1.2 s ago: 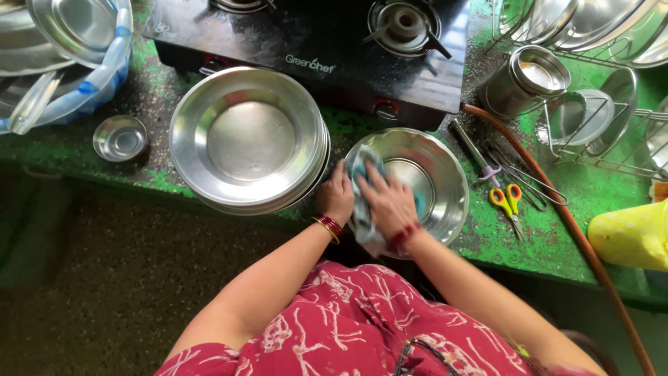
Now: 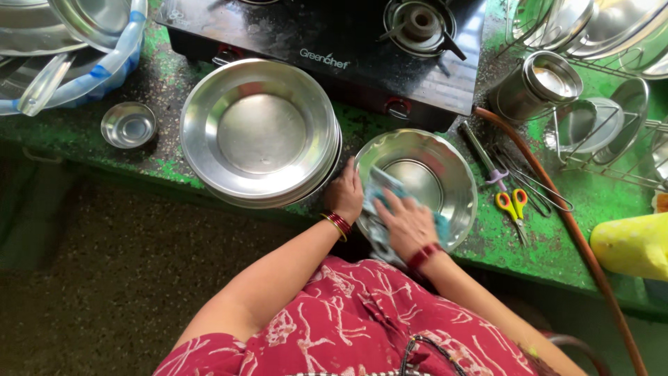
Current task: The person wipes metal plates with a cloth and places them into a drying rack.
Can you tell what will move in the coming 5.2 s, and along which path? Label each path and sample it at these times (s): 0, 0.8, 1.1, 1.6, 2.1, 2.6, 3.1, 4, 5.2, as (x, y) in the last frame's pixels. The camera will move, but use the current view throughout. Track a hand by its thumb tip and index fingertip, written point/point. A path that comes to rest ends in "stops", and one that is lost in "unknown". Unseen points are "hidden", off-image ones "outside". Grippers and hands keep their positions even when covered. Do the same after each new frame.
light blue cloth: (395, 214) (383, 176) (446, 190) (411, 174) (387, 190) (415, 222) (448, 196) (389, 211) (436, 215)
right hand: (398, 225)/(382, 201) (382, 185)/(370, 161) (444, 187)/(444, 166) (412, 169)/(402, 142) (383, 195)/(375, 172) (414, 228)/(404, 206) (447, 198)/(444, 173) (388, 216)/(378, 191) (432, 222)/(430, 198)

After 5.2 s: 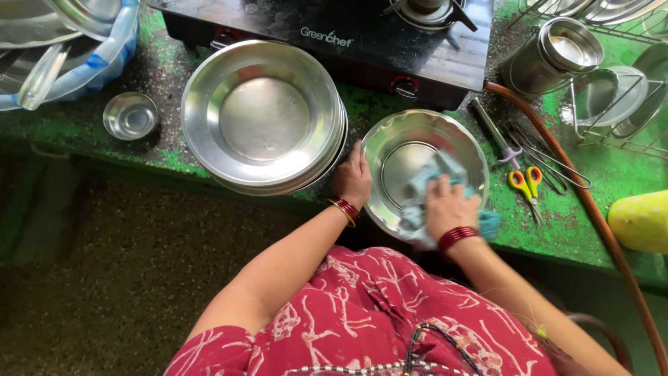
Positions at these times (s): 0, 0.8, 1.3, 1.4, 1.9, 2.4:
light blue cloth: (440, 198) (394, 195) (442, 192) (413, 202) (450, 176) (430, 150)
right hand: (437, 206)/(435, 182) (393, 196)/(383, 175) (442, 196)/(438, 182) (412, 204)/(407, 188) (453, 174)/(456, 139) (433, 144)/(426, 123)

